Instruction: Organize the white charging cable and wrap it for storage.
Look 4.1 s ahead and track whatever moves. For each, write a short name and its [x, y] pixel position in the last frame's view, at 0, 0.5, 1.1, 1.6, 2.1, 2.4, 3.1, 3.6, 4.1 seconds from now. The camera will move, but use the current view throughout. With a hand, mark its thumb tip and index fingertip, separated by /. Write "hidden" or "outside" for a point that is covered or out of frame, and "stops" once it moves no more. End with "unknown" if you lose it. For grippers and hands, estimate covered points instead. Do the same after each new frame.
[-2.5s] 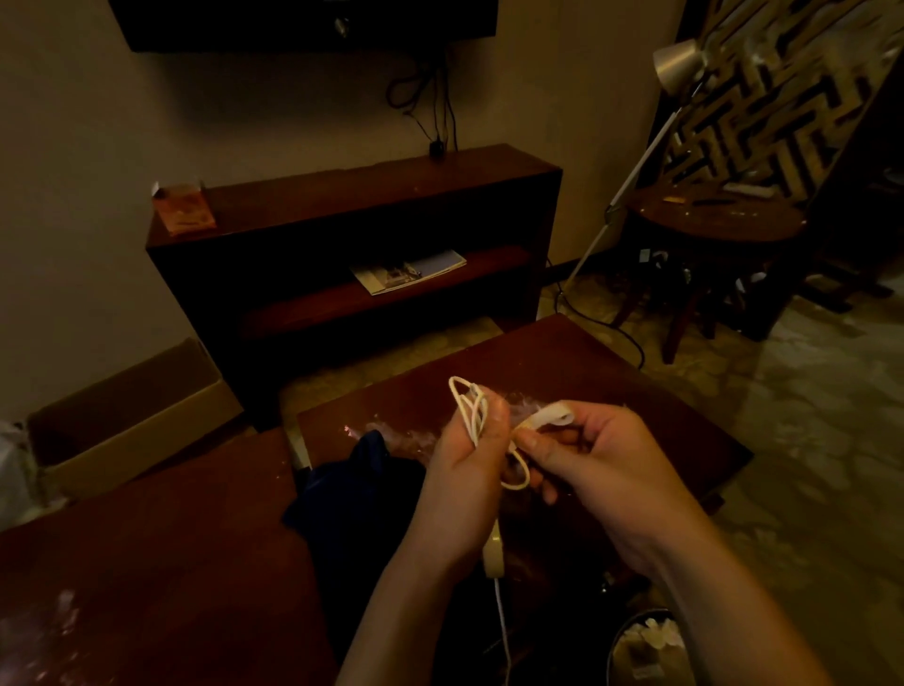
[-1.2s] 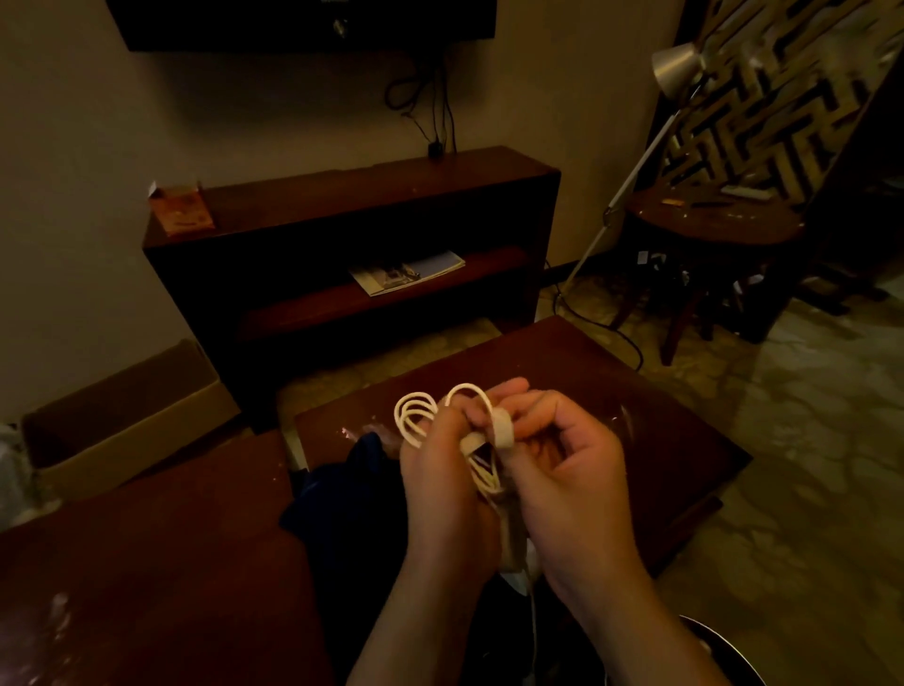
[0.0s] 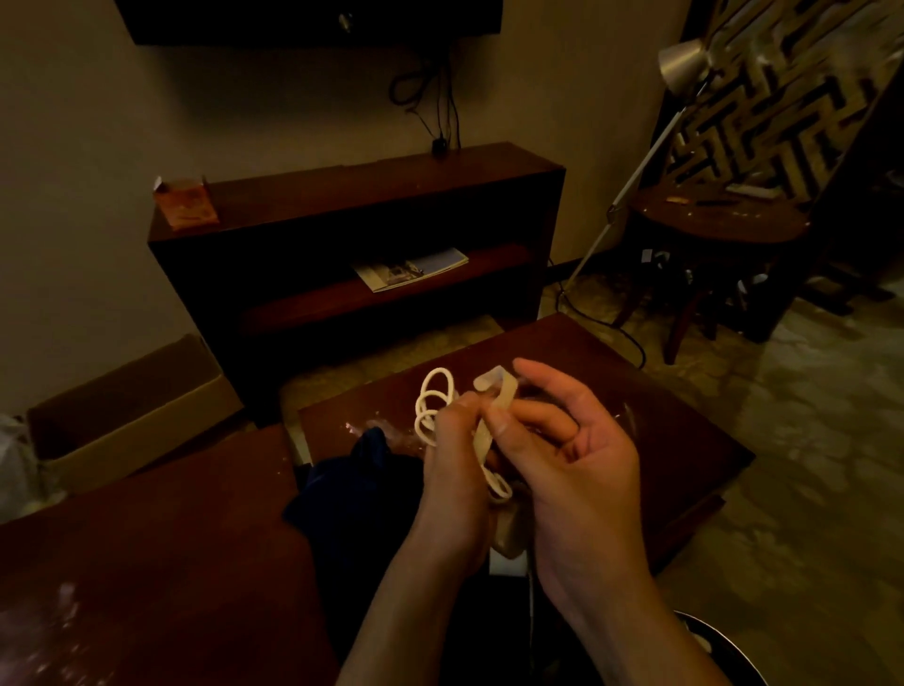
white charging cable: [492, 474] [493, 478] [511, 468] [501, 473] [491, 484] [492, 485] [490, 478] [492, 440] [482, 475]
left hand: [479, 392]/[540, 403] [468, 396]/[509, 361] [484, 387]/[493, 374] [446, 392]/[464, 391] [438, 403]/[452, 391] [441, 404]/[455, 386] [456, 391]/[470, 354] [469, 388]/[512, 389] [474, 385]/[481, 403]
right hand: [498, 418]/[521, 360] [489, 433]/[478, 405] [506, 410]/[513, 403] [495, 408]/[502, 396] [485, 422]/[491, 424] [478, 421]/[475, 415] [488, 422]/[504, 417] [502, 412]/[521, 407] [481, 418]/[504, 397]

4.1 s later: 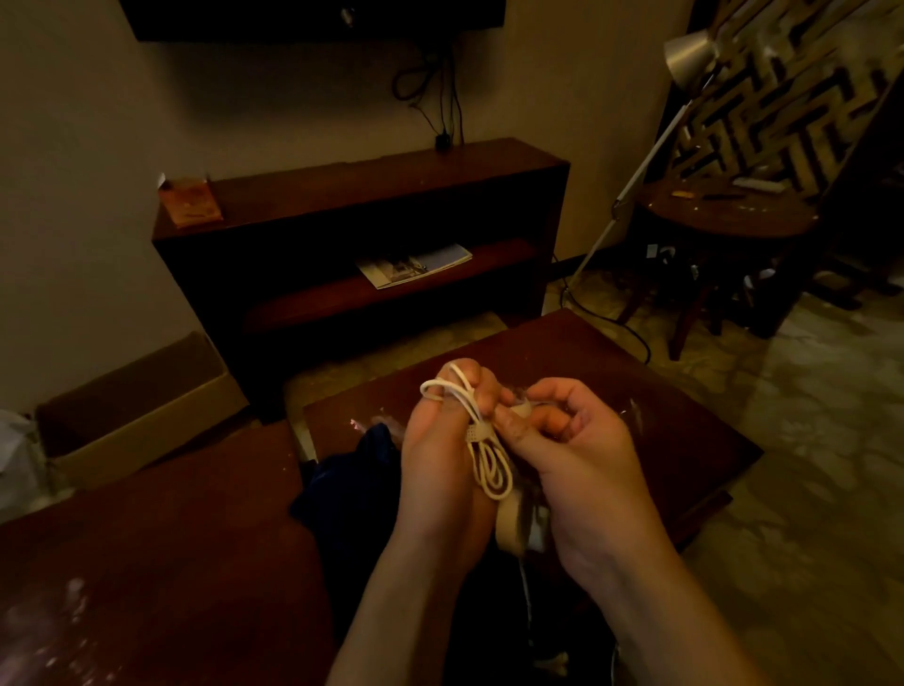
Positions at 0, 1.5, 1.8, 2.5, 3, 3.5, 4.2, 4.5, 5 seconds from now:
white charging cable: [492, 470] [509, 375] [496, 383] [521, 448] [504, 462] [521, 450] [517, 448] [523, 457] [521, 483]
left hand: [482, 379]/[490, 397] [535, 381]/[537, 382] [522, 390]/[537, 390] [491, 384]/[525, 382] [484, 373]/[523, 390] [517, 397]/[525, 380] [489, 377]/[537, 388] [488, 372]/[548, 384] [523, 382]/[565, 423]
right hand: [490, 412]/[512, 391] [529, 392]/[569, 354] [516, 409]/[554, 333] [519, 394]/[552, 360] [517, 397]/[541, 366] [528, 384]/[555, 363] [514, 390]/[529, 378] [510, 407]/[537, 391] [509, 421]/[486, 414]

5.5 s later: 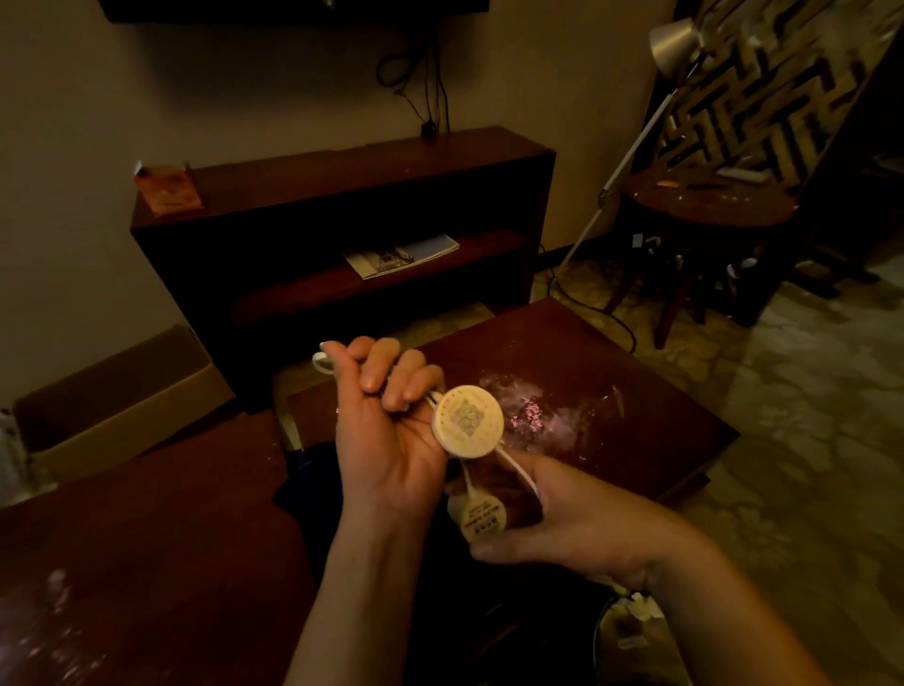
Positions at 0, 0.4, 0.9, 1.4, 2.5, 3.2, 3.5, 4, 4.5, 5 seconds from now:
white charging cable: [466, 421] [440, 413] [434, 414] [499, 439] [460, 461] [553, 411] [541, 461] [513, 401] [545, 417] [535, 425]
left hand: [341, 340]/[370, 354] [323, 350]/[351, 359] [366, 366]/[367, 362] [445, 418]/[431, 374] [372, 372]/[344, 354] [430, 392]/[481, 373] [546, 505]/[558, 480] [526, 386]/[537, 399] [568, 430]/[575, 391] [565, 432]/[544, 435]
right hand: [476, 548]/[450, 452] [464, 557]/[441, 470] [475, 451]/[498, 404] [635, 328]/[632, 329] [469, 535]/[442, 496] [577, 348]/[572, 417] [560, 391]/[570, 453] [586, 339]/[556, 362] [589, 372]/[543, 364] [547, 352]/[575, 314]

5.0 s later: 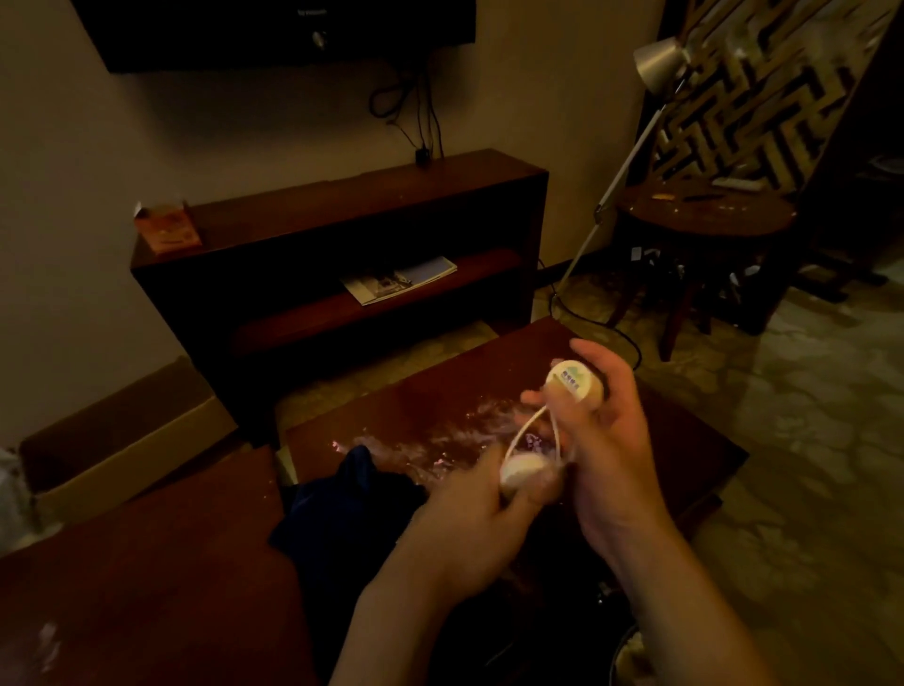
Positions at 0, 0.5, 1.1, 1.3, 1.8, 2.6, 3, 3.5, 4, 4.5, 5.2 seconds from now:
white charging cable: [530, 460] [521, 445] [512, 453] [538, 463] [533, 383] [525, 356] [526, 364] [522, 345] [447, 366] [39, 607] [5, 630]
left hand: [560, 466]/[540, 468] [529, 427]/[541, 436] [530, 417]/[537, 447] [557, 415]/[550, 424] [556, 405]/[525, 369] [514, 347]/[513, 342] [501, 370]/[501, 350] [499, 362]/[491, 332] [413, 406]/[407, 391] outside outside
right hand: [537, 385]/[567, 343] [544, 386]/[541, 396] [529, 486]/[535, 371] [520, 471]/[521, 410] [555, 369]/[554, 374] [531, 345]/[536, 329] [548, 358]/[549, 329] [553, 342]/[549, 324] [474, 352]/[470, 346] outside outside

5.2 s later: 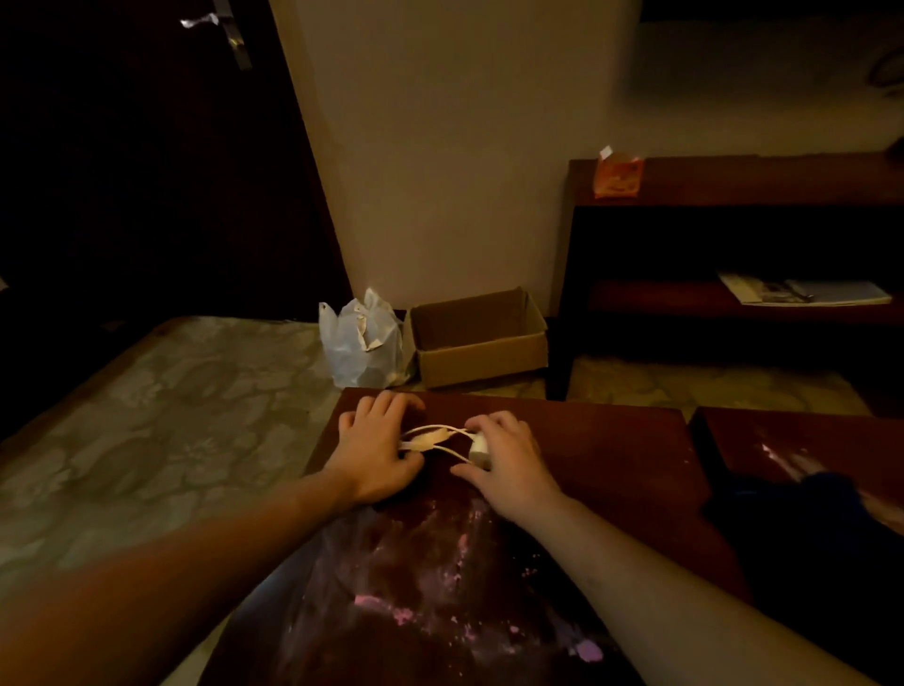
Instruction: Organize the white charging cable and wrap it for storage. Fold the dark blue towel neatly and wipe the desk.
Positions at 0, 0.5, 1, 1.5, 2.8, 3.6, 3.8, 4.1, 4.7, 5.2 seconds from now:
white charging cable: [434, 441] [394, 443] [394, 443] [394, 443] hidden hidden hidden hidden hidden hidden
dark blue towel: [819, 573] [787, 685] [775, 678] [797, 637] [884, 563] [856, 577] [870, 555] [885, 532] outside outside
left hand: [420, 455]/[421, 415] [753, 531]/[769, 472] outside/[902, 546] outside outside outside outside outside outside outside
right hand: [454, 462]/[463, 423] [748, 533]/[742, 467] outside outside outside outside outside outside outside outside

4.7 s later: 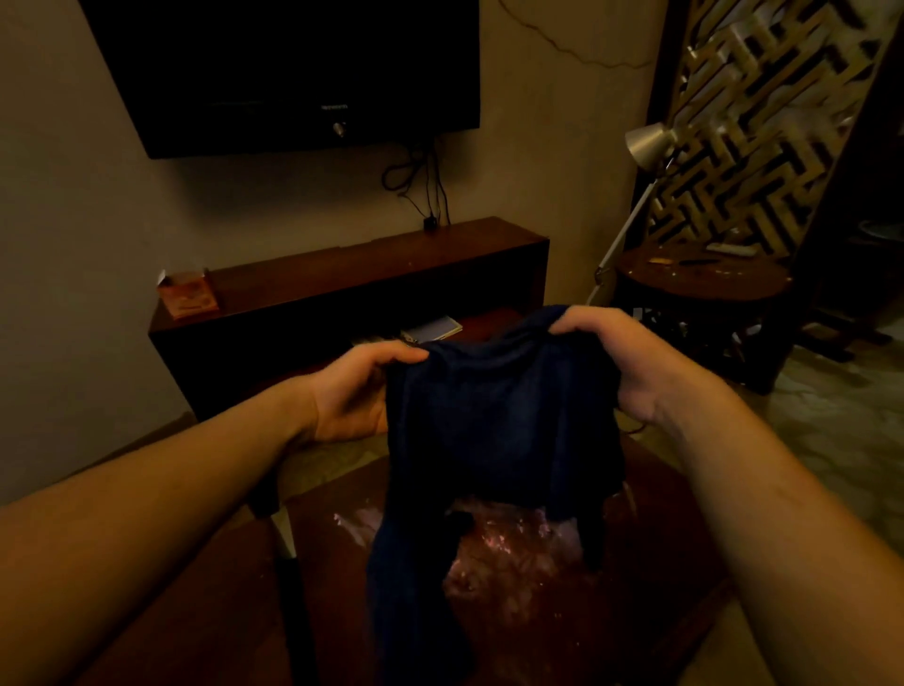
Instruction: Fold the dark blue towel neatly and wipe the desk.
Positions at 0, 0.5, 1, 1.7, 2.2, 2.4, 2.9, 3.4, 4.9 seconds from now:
dark blue towel: [480, 446] [455, 482] [475, 482] [504, 456] [505, 436] [495, 374] [474, 476] [472, 540] [592, 535]
left hand: [430, 365]/[452, 373] [449, 327]/[484, 338] [426, 316]/[438, 336] [410, 359]/[391, 311] [404, 331]/[411, 328] [381, 252]/[397, 246] [376, 521]/[382, 515] [472, 542]/[467, 486] [607, 541]/[619, 495]
right hand: [543, 337]/[529, 344] [521, 447]/[497, 511] [603, 370]/[581, 391] [617, 287]/[623, 324] [550, 372]/[557, 346] [564, 263]/[563, 264] [554, 499]/[559, 497] [475, 530]/[482, 475] [614, 531]/[634, 490]

